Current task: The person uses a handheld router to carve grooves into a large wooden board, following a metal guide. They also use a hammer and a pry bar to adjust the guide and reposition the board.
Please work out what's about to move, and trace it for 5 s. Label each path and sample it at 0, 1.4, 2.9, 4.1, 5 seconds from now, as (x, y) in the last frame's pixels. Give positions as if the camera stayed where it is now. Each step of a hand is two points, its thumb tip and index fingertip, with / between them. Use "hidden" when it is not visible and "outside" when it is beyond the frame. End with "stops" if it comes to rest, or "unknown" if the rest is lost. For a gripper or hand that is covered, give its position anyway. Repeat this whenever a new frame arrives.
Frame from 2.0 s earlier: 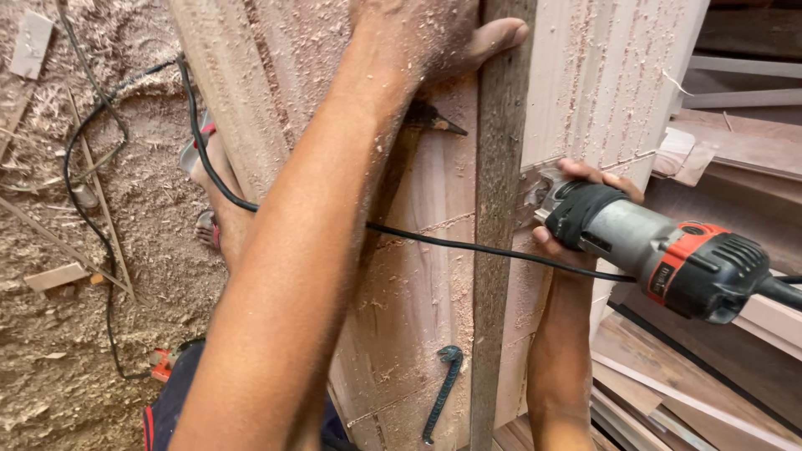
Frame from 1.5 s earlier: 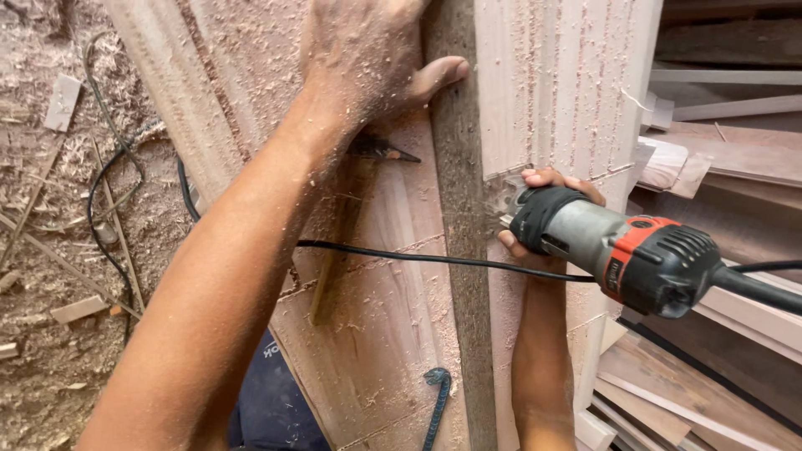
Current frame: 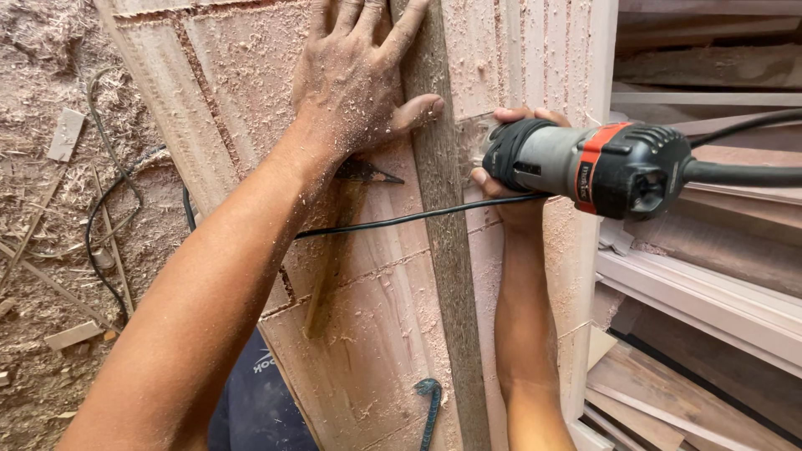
gray and black handheld router with orange band: (576, 165) (593, 11) outside outside outside
left hand: (432, 101)/outside (441, 101)/outside (444, 42)/outside (457, 41)/outside (459, 39)/outside
right hand: (471, 168)/(539, 116) (466, 53)/outside outside outside outside

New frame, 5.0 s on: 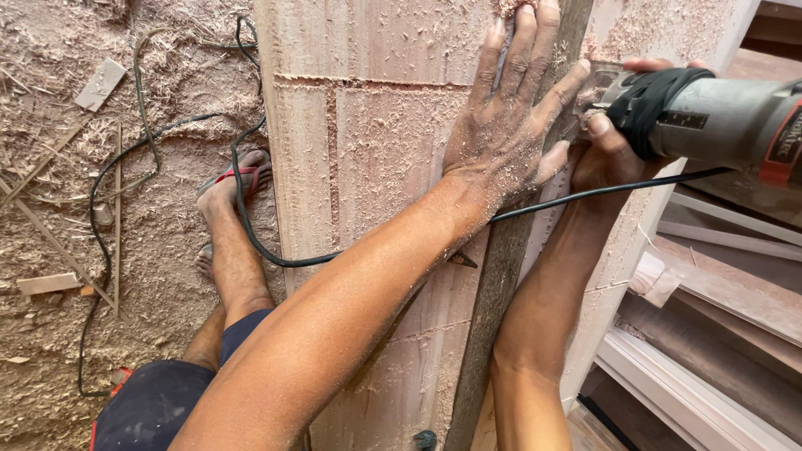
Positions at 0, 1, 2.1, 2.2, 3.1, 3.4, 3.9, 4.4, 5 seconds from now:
gray and black handheld router with orange band: (721, 121) (793, 213) outside outside outside outside outside outside outside
left hand: (568, 150)/(589, 56) (545, 99)/(550, 22) (454, 444)/(456, 385) (457, 450)/(459, 391) outside/(459, 437) outside/(459, 439) outside/(462, 438) stops
right hand: (594, 120)/(699, 69) (652, 173)/(769, 141) outside outside outside outside outside outside outside

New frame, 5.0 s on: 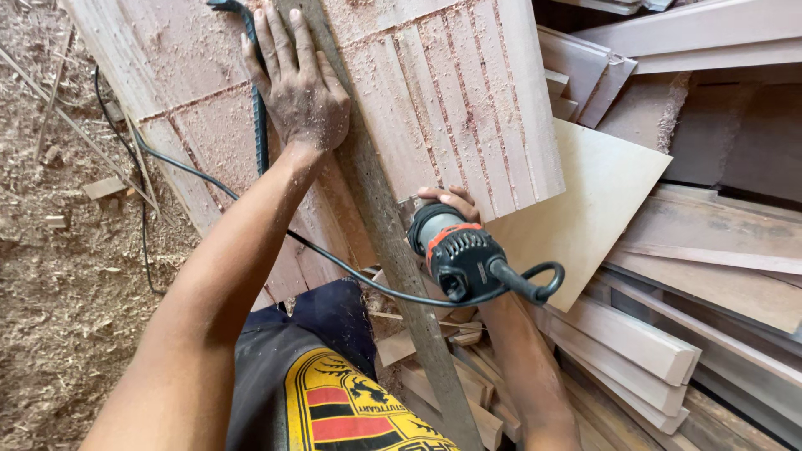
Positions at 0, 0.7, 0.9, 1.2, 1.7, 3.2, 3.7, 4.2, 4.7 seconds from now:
gray and black handheld router with orange band: (451, 244) (449, 243) (451, 240) (447, 231) (442, 203) (423, 88) (418, 46) (408, 11) (380, 15)
left hand: (317, 54)/(289, 10) (314, 55)/(287, 10) (314, 52)/(287, 9) (317, 53)/(288, 11) (319, 56)/(290, 13) (326, 71)/(292, 13) (346, 68)/(294, 14) (342, 61)/(308, 17) (362, 94)/(310, 3)
right hand: (407, 247)/(441, 200) (395, 248)/(430, 197) (398, 246)/(431, 194) (398, 235)/(429, 184) (391, 206)/(424, 156) (358, 116)/(380, 65) (349, 84)/(375, 30) (341, 65)/(372, 4) (325, 72)/outside

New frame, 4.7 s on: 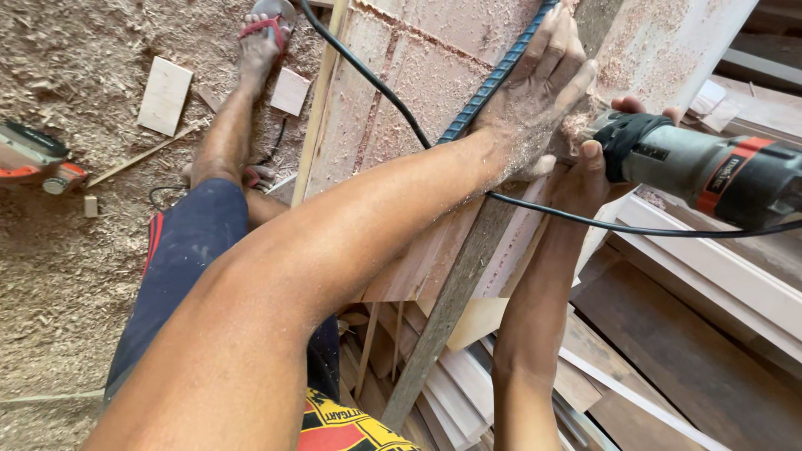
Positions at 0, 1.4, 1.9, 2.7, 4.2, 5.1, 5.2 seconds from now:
gray and black handheld router with orange band: (695, 163) (696, 164) (694, 163) (698, 164) (703, 153) stops
left hand: (536, 150)/(586, 52) (594, 82)/(601, 60) (560, 104)/(580, 64) (558, 125)/(582, 85) (560, 111)/(581, 86) (557, 125)/(583, 85) (562, 134)/(583, 73)
right hand: (585, 142)/(669, 112) (588, 139)/(660, 109) (588, 139)/(655, 112) (589, 137)/(652, 111) (597, 126)/(664, 102) stops

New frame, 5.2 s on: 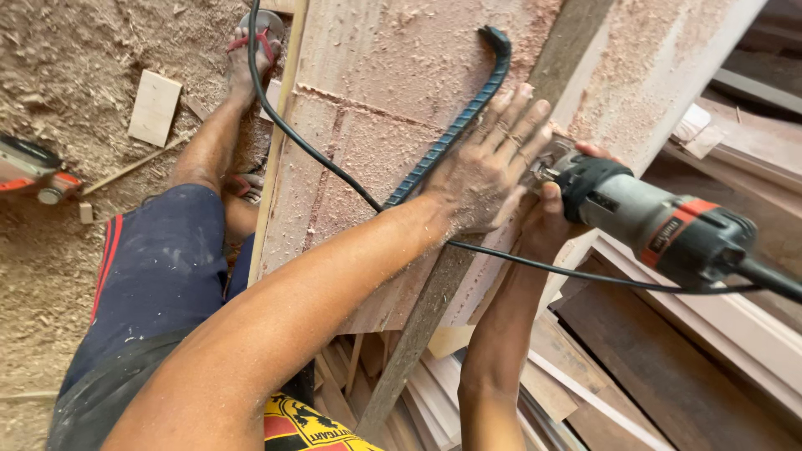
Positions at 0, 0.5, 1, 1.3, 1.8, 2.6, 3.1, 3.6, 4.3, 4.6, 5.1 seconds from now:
gray and black handheld router with orange band: (642, 215) (614, 296) outside outside hidden hidden hidden hidden (344, 56) (680, 20) (641, 6)
left hand: (521, 184)/(540, 128) (558, 205)/(573, 168) outside outside (43, 377)/(102, 341) (44, 218)/(96, 185) outside outside outside unknown
right hand: (546, 184)/(612, 159) (555, 257)/(617, 249) (442, 418)/(472, 433) outside outside outside outside outside (421, 256)/(500, 146) (655, 138)/(775, 46) (633, 89)/(677, 33)

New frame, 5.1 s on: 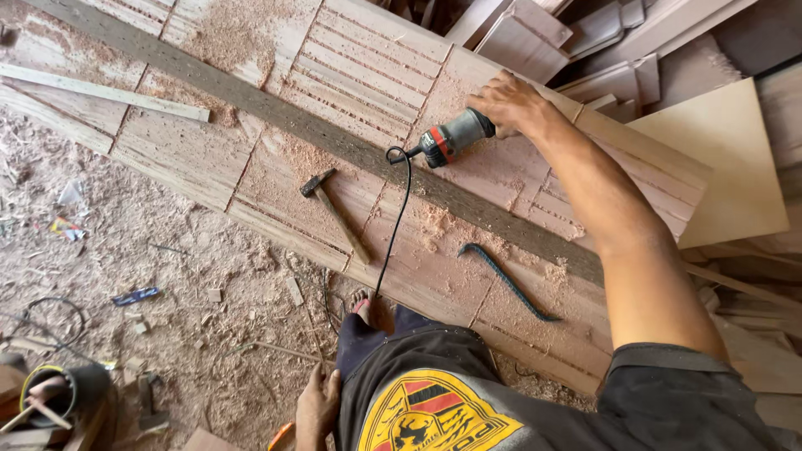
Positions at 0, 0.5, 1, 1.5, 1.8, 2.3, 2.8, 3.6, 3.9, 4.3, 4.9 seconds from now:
gray and black handheld router with orange band: (459, 133) (451, 118) (452, 128) stops
blue rebar pry bar: (508, 282) (508, 282) (508, 282) (508, 282) (512, 283) (597, 313) (692, 320) (689, 315) (684, 306) (677, 313) (717, 334)
left hand: (335, 372)/(316, 363) (326, 340)/(310, 328) (256, 268)/(249, 251) (268, 235)/(257, 231) (300, 241)/(293, 229) (461, 302)/(452, 289) (503, 279)/(500, 270) (623, 270)/(624, 265) (625, 273)/(625, 268) (629, 274)/(627, 269) (625, 276)/(620, 271)
right hand: (504, 129)/(476, 109) (479, 128)/(449, 98) (479, 126)/(444, 109) (483, 261)/(504, 242) (507, 295)/(522, 285) (598, 327)/(601, 328) (713, 335)/(702, 330) (696, 328)/(719, 350) (698, 332)/(714, 346) (703, 336)/(709, 338) (711, 367)/(714, 388)

